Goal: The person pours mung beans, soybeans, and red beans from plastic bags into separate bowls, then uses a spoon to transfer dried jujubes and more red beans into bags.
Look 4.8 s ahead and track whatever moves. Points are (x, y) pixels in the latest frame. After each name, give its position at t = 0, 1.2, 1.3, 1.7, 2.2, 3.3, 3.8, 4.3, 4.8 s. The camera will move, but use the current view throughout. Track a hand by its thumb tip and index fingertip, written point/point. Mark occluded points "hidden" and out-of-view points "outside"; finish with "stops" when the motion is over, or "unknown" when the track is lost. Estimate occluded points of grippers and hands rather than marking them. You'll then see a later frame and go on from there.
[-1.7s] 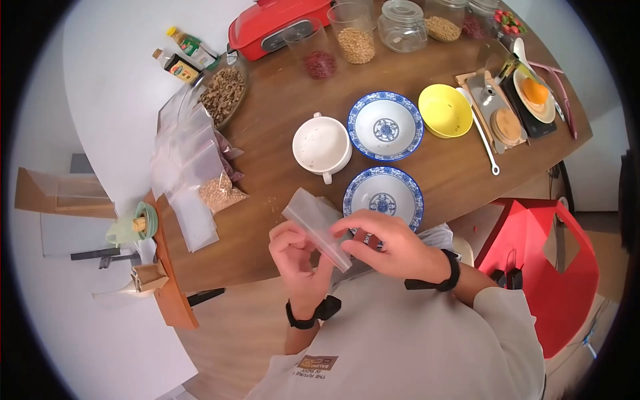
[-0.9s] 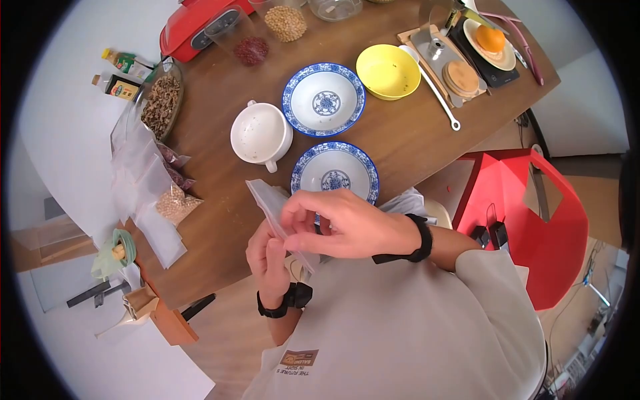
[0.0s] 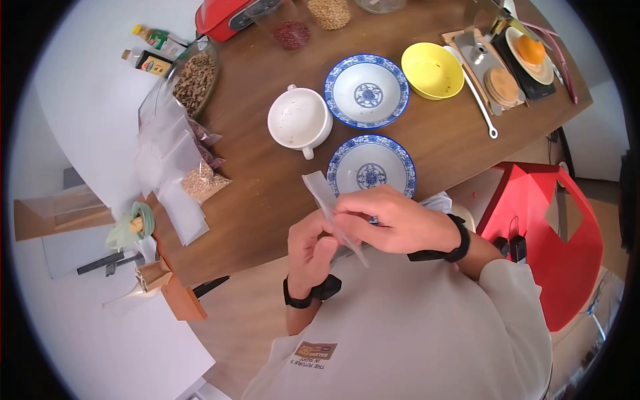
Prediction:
clear zip bag for mung beans: (331, 212) (342, 217) (343, 219) (319, 209) (297, 212) (318, 203) (325, 212) (315, 213) (334, 204)
left hand: (328, 235)/(346, 231) (309, 241)/(292, 260) (313, 245)/(295, 265) (325, 232)/(309, 249) (302, 247)/(291, 248) (311, 246)/(287, 238) (338, 226)/(303, 185) (311, 234)/(298, 202) (325, 231)/(317, 215)
right hand: (344, 226)/(348, 228) (401, 197)/(412, 202) (399, 199)/(414, 203) (361, 258)/(350, 249) (308, 227)/(295, 219) (346, 205)/(349, 189) (320, 241)/(320, 224) (347, 205)/(347, 188) (370, 167)/(364, 166)

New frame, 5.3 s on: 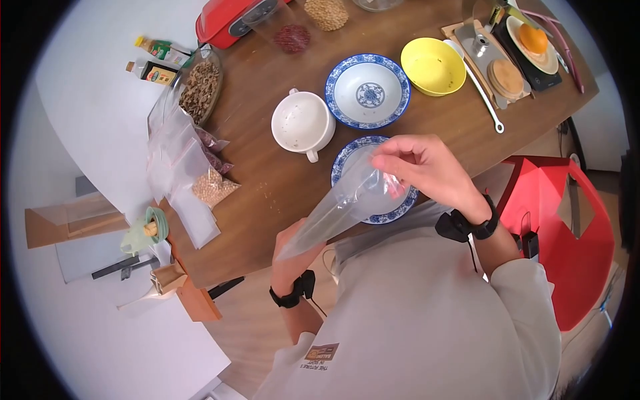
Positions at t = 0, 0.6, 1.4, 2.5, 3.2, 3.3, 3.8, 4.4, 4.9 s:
clear zip bag for mung beans: (342, 207) (343, 202) (340, 201) (338, 200) (338, 198) (338, 198) (337, 193) (343, 186) (343, 189)
left hand: (324, 236)/(319, 222) (325, 237)/(317, 224) (318, 239)/(311, 219) (312, 235)/(301, 222) (308, 236)/(297, 225) (308, 236)/(296, 225) (302, 234)/(287, 217) (286, 232)/(285, 220) (278, 238)/(277, 222)
right hand: (378, 162)/(371, 164) (384, 153)/(380, 161) (389, 150)/(385, 161) unknown

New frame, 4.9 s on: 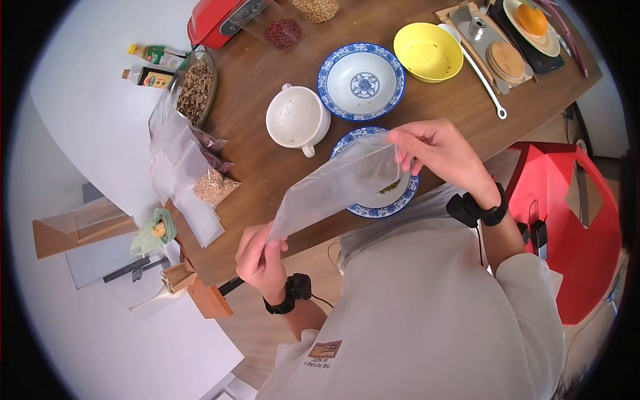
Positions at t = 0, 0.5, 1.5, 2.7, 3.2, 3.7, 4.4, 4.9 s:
clear zip bag for mung beans: (337, 184) (336, 187) (302, 205) (297, 222) (183, 243) (188, 232) (184, 216) (192, 226)
blue and white patterned bowl: (374, 172) (374, 172) (374, 172) (374, 172) (374, 172) (374, 172) (374, 172) (364, 181)
left hand: (275, 236)/(272, 220) (273, 237)/(271, 222) (270, 224)/(271, 212) (265, 222)/(271, 215) (191, 274)/(192, 269) (200, 242)/(176, 246) (209, 219)/(190, 209) (318, 220)/(320, 196)
right hand: (394, 136)/(390, 150) (392, 141)/(395, 156) (345, 155)/(346, 145) (363, 177)/(352, 166) (377, 149)/(366, 145) unknown

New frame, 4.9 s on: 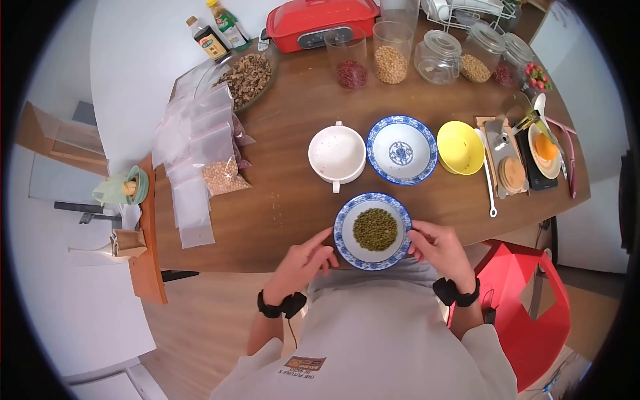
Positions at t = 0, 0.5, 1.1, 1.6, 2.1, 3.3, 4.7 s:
blue and white patterned bowl: (373, 231) (307, 232) (276, 177) (276, 171) stops
white two-handled bowl: (337, 154) (337, 154) (337, 154) (337, 154) (337, 154) (390, 227) (393, 225)
clear zip bag for soybeans: (217, 163) (217, 163) (217, 163) (217, 163) (217, 163) (217, 163) (230, 234)
left hand: (324, 249)/(331, 230) (279, 239)/(286, 227) (251, 191)/(260, 186) (254, 204)/(269, 203) (333, 195)/(342, 189) (355, 243)/(355, 234) (204, 229)/(201, 237)
right hand: (411, 235)/(404, 225) (381, 243)/(372, 230) (427, 209)/(419, 204) (427, 208)/(419, 203) (433, 208)/(425, 204) (440, 209)/(431, 203) (449, 212)/(441, 205)

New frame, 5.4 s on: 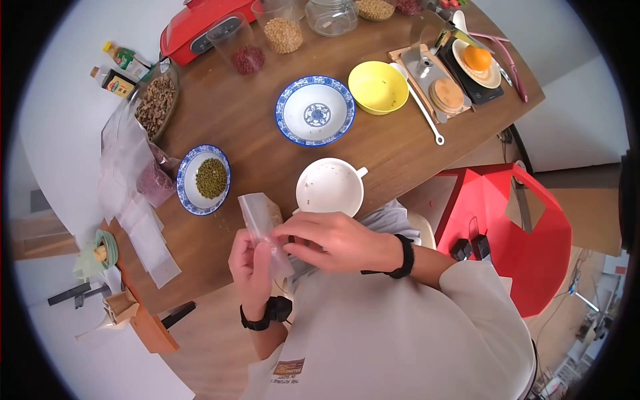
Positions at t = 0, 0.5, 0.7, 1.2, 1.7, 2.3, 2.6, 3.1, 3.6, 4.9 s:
clear zip bag for soybeans: (264, 228) (272, 230) (268, 229) (276, 227) (278, 232) (270, 229) (256, 225) (246, 216) (267, 220) (288, 217)
left hand: (258, 240)/(265, 240) (265, 235)/(276, 237) (268, 239)/(275, 240) (289, 243)/(291, 242) (261, 240)/(259, 248) (251, 241)/(246, 249) (229, 241)/(229, 246) (284, 258)/(253, 229) (296, 235)/(269, 205) (276, 248)/(253, 225)
right hand: (293, 249)/(278, 237) (293, 249)/(285, 234) (290, 249)/(281, 234) (293, 248)/(304, 244) (312, 229)/(318, 231) (293, 266)/(300, 256) (266, 256)/(274, 250) (216, 248)/(232, 241) (251, 211)/(273, 206) (331, 167)/(328, 179)

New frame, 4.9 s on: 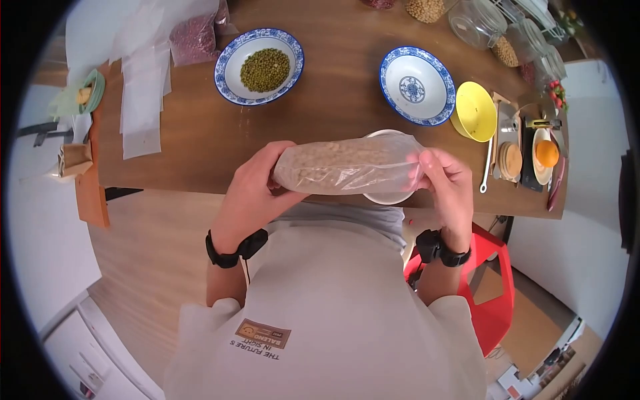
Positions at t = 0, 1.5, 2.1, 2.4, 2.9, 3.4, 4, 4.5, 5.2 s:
clear zip bag for soybeans: (345, 167) (350, 166) (349, 162) (352, 159) (348, 158) (345, 155) (356, 153) (368, 158) (384, 156)
left hand: (306, 189)/(297, 150) (316, 180)/(303, 144) (320, 174)/(307, 145) (320, 173)/(306, 146) (318, 173)/(307, 149) (311, 173)/(295, 148) (327, 173)/(313, 145) (341, 177)/(328, 149) (314, 186)/(306, 147)
right hand: (425, 153)/(407, 158) (435, 159)/(416, 162) (434, 160)/(415, 163) (432, 162)/(414, 165) (430, 162)/(410, 164) (418, 161)/(400, 163) (430, 166)/(411, 167) (435, 167)/(417, 170) (439, 161)/(420, 167)

